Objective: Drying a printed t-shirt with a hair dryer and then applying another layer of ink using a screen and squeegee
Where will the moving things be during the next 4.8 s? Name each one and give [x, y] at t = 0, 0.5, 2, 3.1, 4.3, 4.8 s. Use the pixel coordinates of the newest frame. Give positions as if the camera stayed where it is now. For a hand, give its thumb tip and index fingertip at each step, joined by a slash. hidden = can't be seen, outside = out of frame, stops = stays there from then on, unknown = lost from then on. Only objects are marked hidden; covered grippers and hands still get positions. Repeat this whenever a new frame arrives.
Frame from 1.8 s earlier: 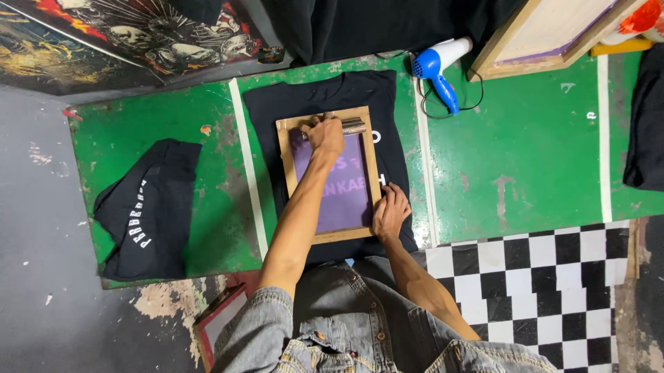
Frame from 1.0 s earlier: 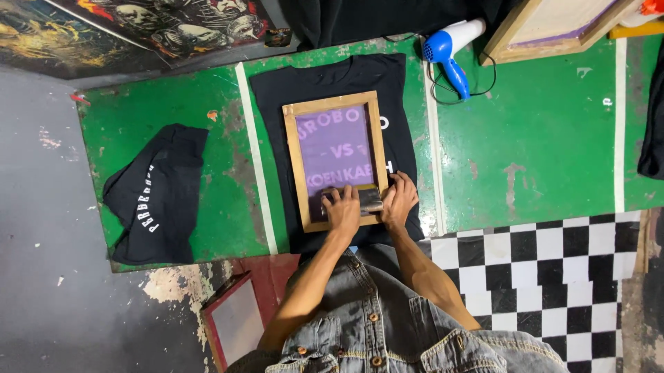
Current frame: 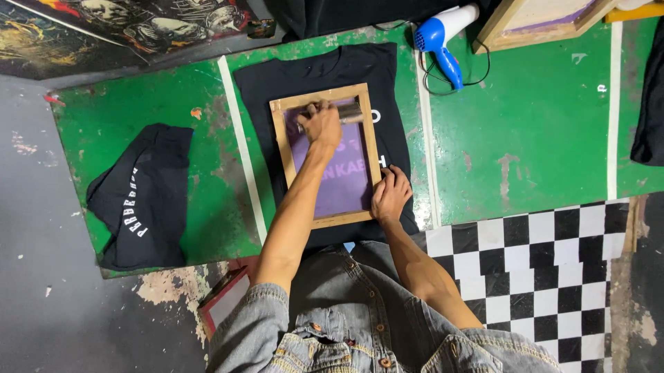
squeegee with yellow blade: [332, 115] [343, 207] [342, 205] [332, 120] [330, 155] [324, 129]
left hand: [330, 122]/[331, 111] [343, 212]/[343, 199] [342, 208]/[342, 192] [333, 132]/[331, 112] [334, 165]/[331, 155] [323, 135]/[323, 118]

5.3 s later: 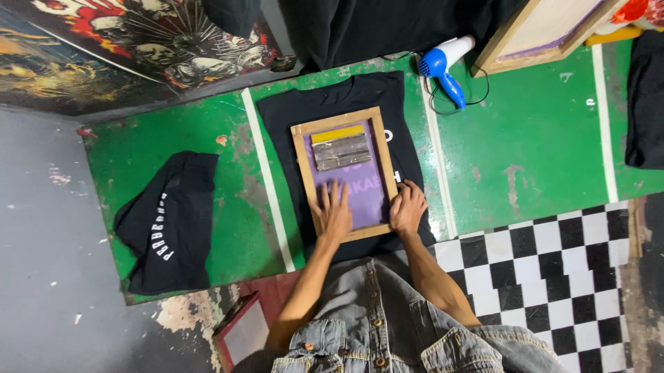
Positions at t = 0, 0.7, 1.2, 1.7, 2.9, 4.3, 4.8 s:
left hand: [349, 213]/[346, 184] [344, 241]/[334, 228] [342, 243]/[334, 231] [342, 242]/[335, 233] [341, 248]/[338, 234] [320, 188]/[301, 183] [312, 185]/[298, 185]
right hand: [399, 195]/[397, 186] [379, 237]/[381, 219] [386, 237]/[388, 225] [389, 238]/[388, 224] [389, 237]/[388, 222] [380, 182]/[394, 175] [376, 192]/[389, 177]

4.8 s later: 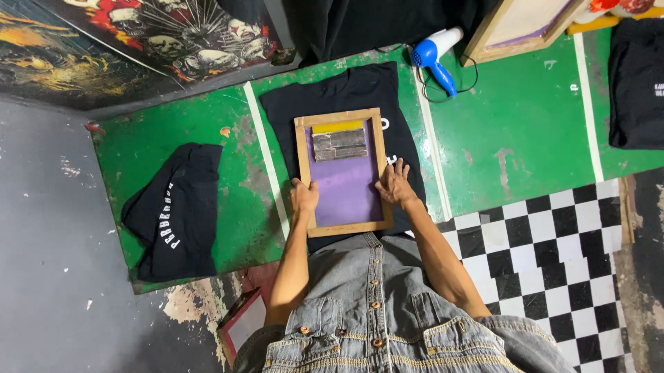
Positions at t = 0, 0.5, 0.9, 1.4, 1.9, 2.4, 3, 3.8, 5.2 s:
blue and white hair dryer: [434, 55] [434, 55] [434, 55] [434, 55] [434, 55] [434, 55] [434, 55] [441, 56] [401, 159]
left hand: [312, 182]/[298, 182] [336, 188]/[327, 193] [416, 186]/[403, 190] [487, 158]/[471, 152] [498, 152]/[483, 148] [497, 144]/[484, 139] [510, 135]/[489, 129] [453, 109]/[443, 109] [442, 164]/[439, 160]
right hand: [373, 186]/[386, 172] [401, 179]/[411, 170] [491, 169]/[495, 164] [559, 150]/[567, 150] [563, 144]/[572, 145] [567, 136]/[576, 136] [566, 134]/[581, 127] [468, 85]/[476, 70] [473, 158]/[466, 150]

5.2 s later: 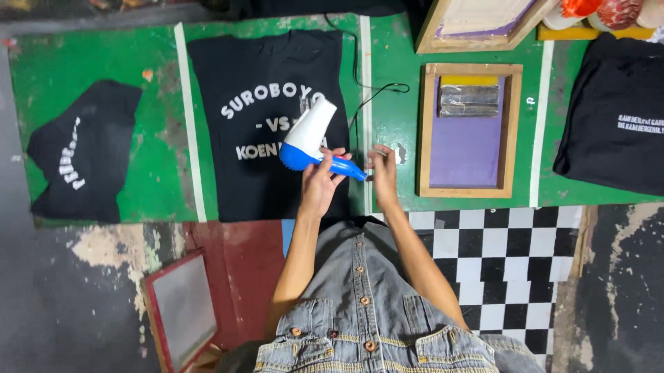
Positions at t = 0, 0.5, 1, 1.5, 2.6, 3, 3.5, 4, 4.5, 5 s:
blue and white hair dryer: [308, 145] [303, 185] [234, 168] [221, 167] [258, 154] [275, 161] [202, 155] [295, 155] [248, 150] [230, 142]
left hand: [331, 156]/[332, 152] [320, 197]/[320, 192] [250, 177]/[247, 177] [234, 176]/[233, 180] [260, 174]/[258, 171] [276, 177]/[273, 176] [220, 168]/[214, 166] [288, 174]/[282, 175] [253, 168]/[250, 163] [239, 157]/[239, 156]
right hand: [374, 156]/[373, 147] [355, 160]/[350, 158] [305, 186]/[312, 178] [325, 177]/[334, 168] [292, 161]/[298, 136] [302, 159]/[308, 134] [295, 170]/[307, 145] [268, 189]/[269, 158] [279, 180]/[280, 151] [293, 171]/[299, 140]

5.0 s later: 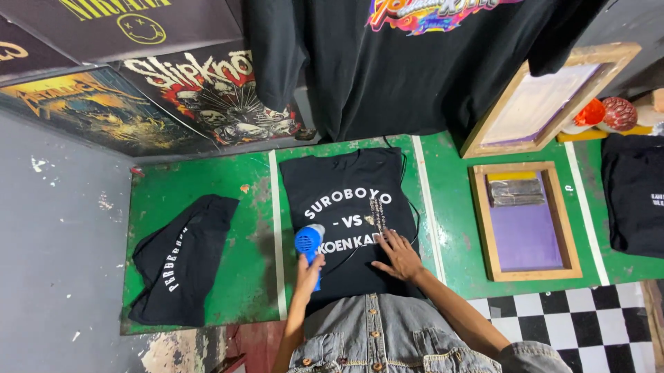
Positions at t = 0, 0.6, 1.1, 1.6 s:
blue and white hair dryer: [309, 241] [370, 238] [307, 235] [363, 235]
left hand: [321, 255]/[318, 254] [372, 257]/[370, 252] [323, 247]/[319, 244] [367, 255]/[364, 252]
right hand: [372, 266]/[375, 237] [353, 255]/[345, 230] [377, 256]/[383, 221] [366, 263]/[358, 226]

